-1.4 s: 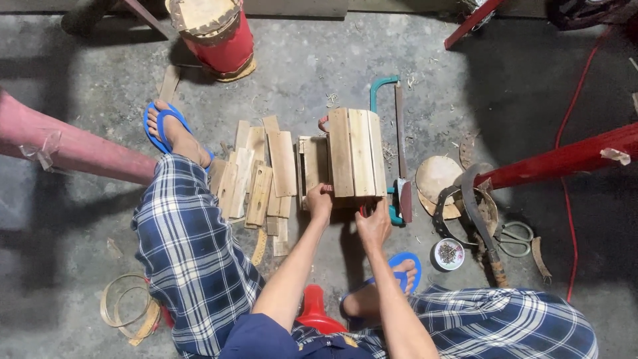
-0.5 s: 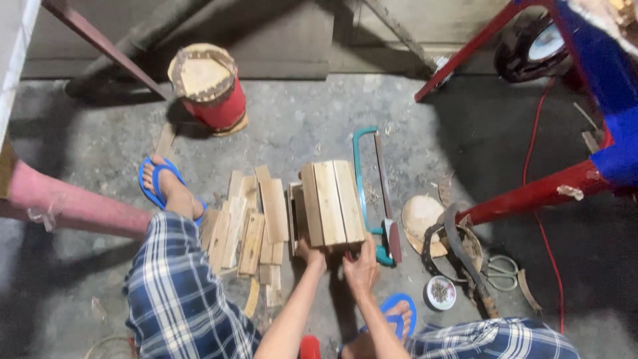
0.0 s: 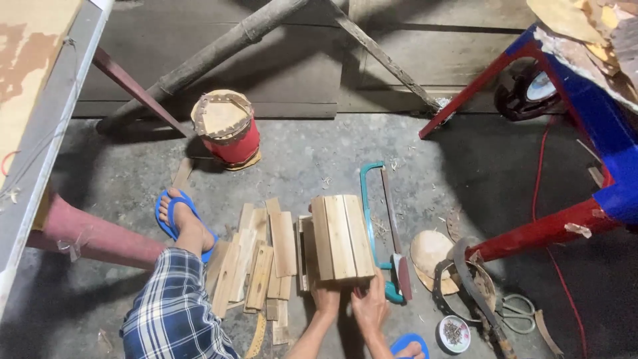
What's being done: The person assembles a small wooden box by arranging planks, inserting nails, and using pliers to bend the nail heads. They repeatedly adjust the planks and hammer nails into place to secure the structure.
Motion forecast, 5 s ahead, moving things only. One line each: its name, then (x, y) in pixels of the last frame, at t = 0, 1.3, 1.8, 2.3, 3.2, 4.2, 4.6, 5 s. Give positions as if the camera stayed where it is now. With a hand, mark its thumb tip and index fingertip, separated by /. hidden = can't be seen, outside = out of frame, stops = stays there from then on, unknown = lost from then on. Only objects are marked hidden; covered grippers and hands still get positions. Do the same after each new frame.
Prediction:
left hand: (334, 268)/(328, 260) (339, 277)/(341, 288) (333, 277)/(334, 285) (328, 283)/(331, 282) (324, 269)/(332, 292) (333, 276)/(332, 286) stops
right hand: (357, 289)/(372, 272) (358, 288)/(375, 268) (351, 305)/(362, 290) (351, 300)/(364, 291) (352, 294)/(360, 294) (349, 296)/(365, 280) (350, 299)/(359, 304) (349, 299)/(358, 302)

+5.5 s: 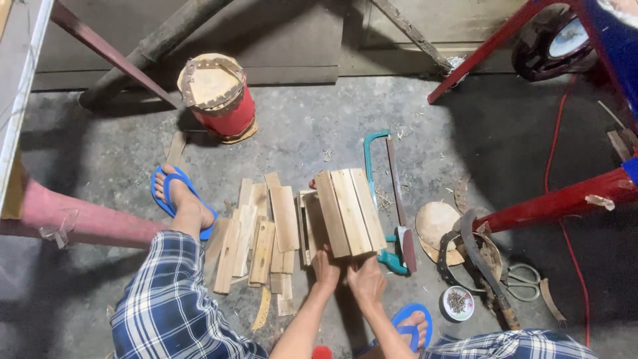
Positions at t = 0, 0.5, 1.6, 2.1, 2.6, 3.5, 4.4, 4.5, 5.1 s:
partly built wooden slat drum shell: (349, 213) (351, 211) (351, 201) (354, 198) (357, 201) (358, 204) (363, 239) (360, 240) (350, 248)
red-handled pliers: hidden hidden (365, 255) (369, 249) (369, 259) (391, 283) (410, 307) stops
left hand: (331, 252)/(332, 256) (339, 249)/(337, 258) (335, 254)/(321, 245) (339, 239)/(331, 233) (332, 230)/(329, 223) (326, 235)/(323, 213) (325, 226)/(327, 212) (327, 223)/(329, 210) (318, 223)/(323, 215)
right hand: (354, 263)/(369, 257) (354, 262)/(366, 258) (359, 256)/(376, 234) (361, 250)/(378, 230) (361, 260)/(374, 240) (374, 292)/(393, 289) (415, 231)/(402, 222) (409, 235)/(400, 219) (392, 232)/(403, 209)

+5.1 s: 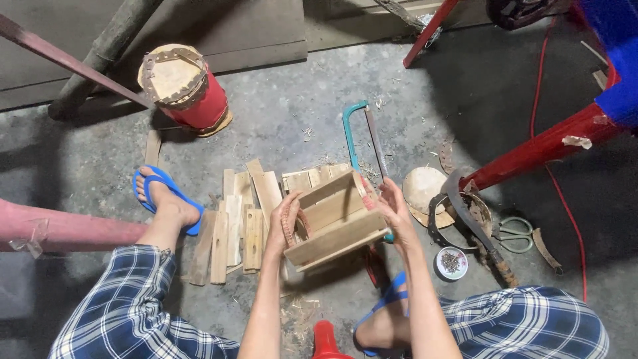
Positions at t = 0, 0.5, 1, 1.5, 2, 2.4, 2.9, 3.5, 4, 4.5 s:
partly built wooden slat drum shell: (335, 222) (332, 231) (339, 202) (329, 191) (323, 196) (323, 192) (329, 188) stops
left hand: (299, 201)/(304, 193) (310, 193)/(314, 189) (275, 171)/(276, 166) (326, 193)/(297, 171) (323, 232)/(295, 196) (313, 232)/(301, 190) (305, 227)/(314, 183) (320, 228)/(308, 212) (314, 223)/(310, 222) (316, 232)/(305, 225)
right hand: (374, 200)/(385, 176) (363, 207)/(361, 196) (374, 207)/(362, 204) (360, 218)/(359, 214) (352, 213)/(356, 216) (356, 212)/(357, 201) (346, 222)/(348, 214) (344, 222)/(347, 218) (344, 221)/(347, 214) (349, 216)/(351, 211)

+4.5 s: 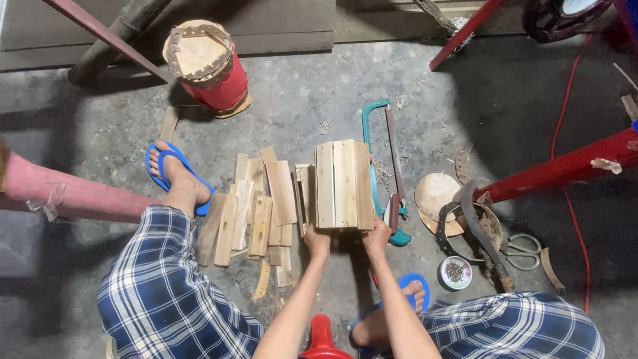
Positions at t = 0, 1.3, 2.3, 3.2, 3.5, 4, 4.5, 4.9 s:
left hand: (327, 231)/(317, 223) (292, 221)/(297, 220) (352, 243)/(348, 246) (350, 238)/(354, 236) (356, 227)/(361, 224) (349, 231)/(354, 216) (346, 237)/(353, 229) (347, 243)/(349, 241)
right hand: (361, 219)/(364, 214) (357, 222)/(365, 216) (360, 221)/(362, 220) (407, 190)/(405, 187) (395, 175)/(392, 170) (412, 178)/(413, 175) (434, 187)/(435, 182) (400, 210)/(396, 206)

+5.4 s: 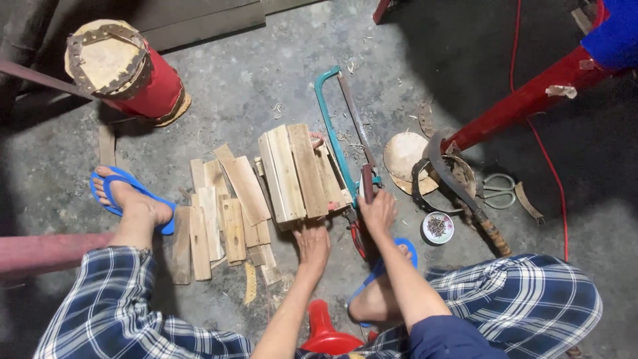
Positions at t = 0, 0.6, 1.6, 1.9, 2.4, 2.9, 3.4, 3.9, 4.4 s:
teal hacksaw: (348, 138) (344, 139) (400, 141) (427, 151) stops
maroon sanding block: (367, 183) (353, 185) (413, 184) (437, 188) (438, 178) (357, 217) (347, 217) (364, 176) (386, 90)
left hand: (322, 238)/(323, 230) (320, 238)/(324, 232) (323, 238)/(325, 234) (324, 239)/(326, 235) (323, 238)/(325, 225) (324, 227)/(323, 234) (322, 233)/(322, 215) (324, 233)/(324, 215) (326, 220)/(334, 209)
right hand: (360, 196)/(374, 196) (352, 200)/(365, 192) (422, 208)/(430, 185) (436, 218)/(454, 203) (426, 187)/(450, 192) (358, 230)/(370, 225) (356, 223)/(359, 221) (368, 186)/(371, 188) (396, 98)/(395, 89)

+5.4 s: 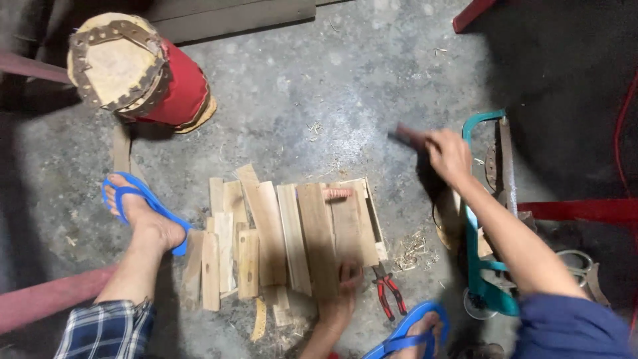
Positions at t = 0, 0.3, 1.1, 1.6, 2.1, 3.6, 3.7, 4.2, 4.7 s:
partly built wooden slat drum shell: (319, 239) (329, 235) (321, 222) (326, 205) (325, 212) (331, 208) stops
maroon sanding block: (413, 137) (398, 158) (402, 239) (384, 281) (395, 251) (406, 273) (416, 249) (396, 313) (399, 250)
left hand: (303, 260)/(295, 255) (362, 270)/(370, 272) (348, 282)/(352, 260) (349, 274)/(353, 253) (345, 288)/(352, 256) (356, 289)/(358, 254) (356, 287)/(359, 254) (350, 291)/(356, 256) (353, 286)/(355, 252)
right hand: (431, 148)/(423, 140) (419, 165)/(407, 157) (423, 249)/(420, 244) (396, 288)/(392, 280) (413, 252)/(410, 249) (473, 243)/(466, 229) (427, 269)/(429, 258) (419, 321)/(411, 312) (398, 265)/(405, 259)

